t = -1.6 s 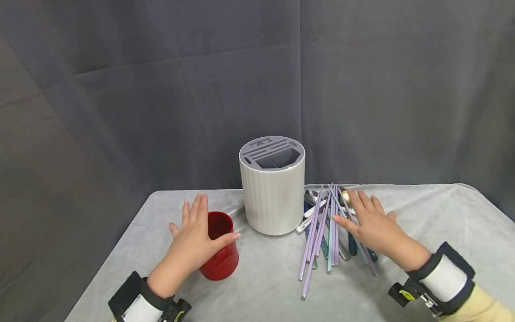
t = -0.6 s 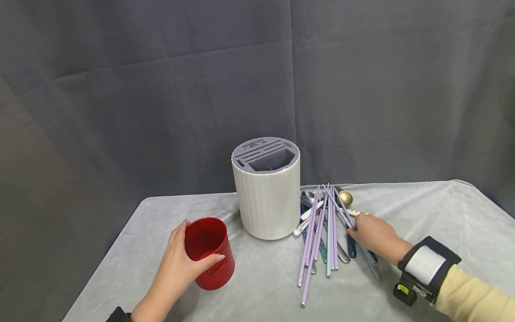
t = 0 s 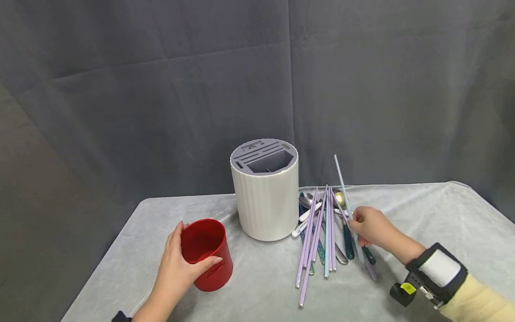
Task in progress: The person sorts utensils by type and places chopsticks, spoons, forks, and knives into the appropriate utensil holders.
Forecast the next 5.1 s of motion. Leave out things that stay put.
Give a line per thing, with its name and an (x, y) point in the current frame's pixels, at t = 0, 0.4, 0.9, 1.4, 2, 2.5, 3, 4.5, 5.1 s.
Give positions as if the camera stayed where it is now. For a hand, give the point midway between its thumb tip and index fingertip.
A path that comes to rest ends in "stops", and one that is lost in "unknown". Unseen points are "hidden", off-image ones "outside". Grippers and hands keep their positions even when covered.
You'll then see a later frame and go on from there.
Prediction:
light blue chopstick: (348, 208) (344, 178) (271, 186) (231, 213) (223, 238) stops
lavender chopstick: (353, 234) (353, 234) (353, 234) (353, 234) (353, 234) (353, 234) (351, 232) (366, 222) (335, 188)
right hand: (346, 221) (320, 202) (244, 205) (220, 226) (225, 229) (298, 219) (341, 219) (354, 210) (321, 192)

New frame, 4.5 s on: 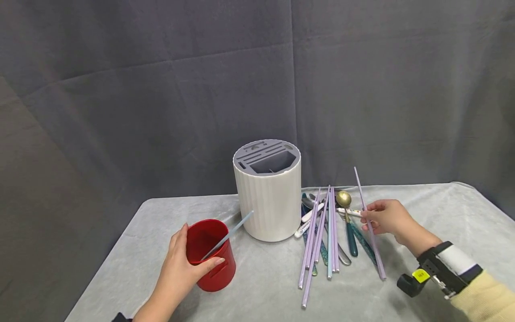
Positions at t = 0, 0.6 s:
lavender chopstick: (369, 223) (337, 187)
right hand: (357, 211) (324, 192)

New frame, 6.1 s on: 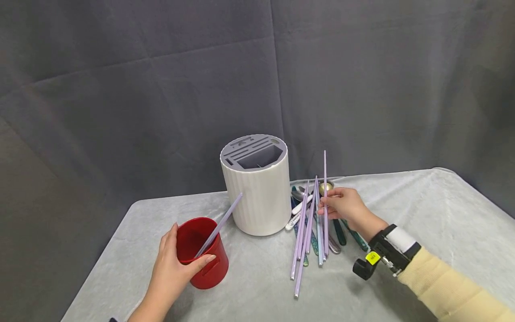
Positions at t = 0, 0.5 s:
lavender chopstick: (326, 203) (308, 172)
right hand: (320, 196) (298, 176)

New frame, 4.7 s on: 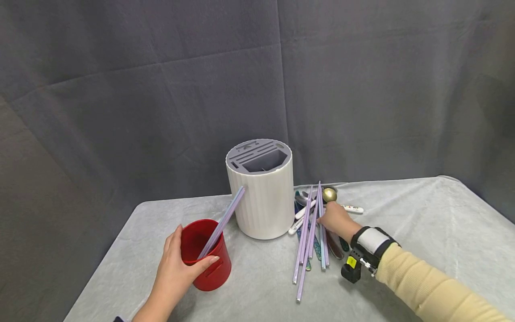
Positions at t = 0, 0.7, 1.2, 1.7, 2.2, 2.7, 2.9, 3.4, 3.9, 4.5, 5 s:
lavender chopstick: (323, 223) (331, 219) (311, 192) (267, 184) (229, 212) (226, 222) (225, 224) hidden hidden hidden hidden
right hand: (319, 217) (325, 210) (303, 194) (255, 193) (224, 218) (222, 221) (233, 223) (308, 212) (319, 215) (315, 220) (315, 218)

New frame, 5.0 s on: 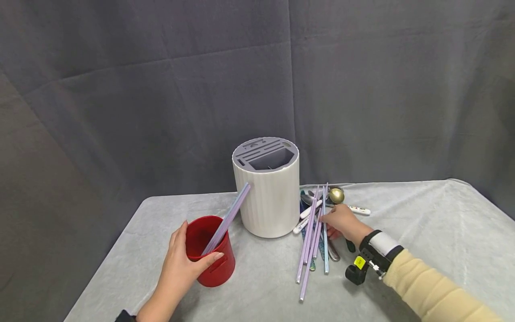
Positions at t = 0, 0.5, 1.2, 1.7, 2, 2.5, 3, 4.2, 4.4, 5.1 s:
light blue chopstick: (325, 229) (330, 219) (319, 201) (279, 194) (252, 203) (234, 215) (228, 220) hidden hidden hidden
right hand: (320, 218) (323, 208) (312, 201) (268, 197) (246, 205) (227, 221) (236, 224) (327, 216) (326, 216) (319, 219)

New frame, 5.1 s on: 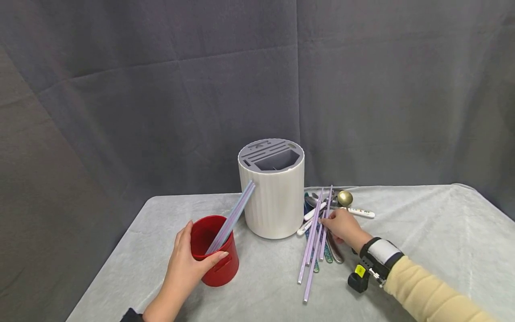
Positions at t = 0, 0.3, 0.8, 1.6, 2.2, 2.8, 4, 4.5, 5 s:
lavender chopstick: (326, 223) (332, 223) (340, 210) (293, 187) (237, 208) (235, 217) stops
right hand: (322, 221) (327, 219) (333, 208) (277, 198) (230, 218) (227, 223) (311, 223) (312, 224) (319, 217)

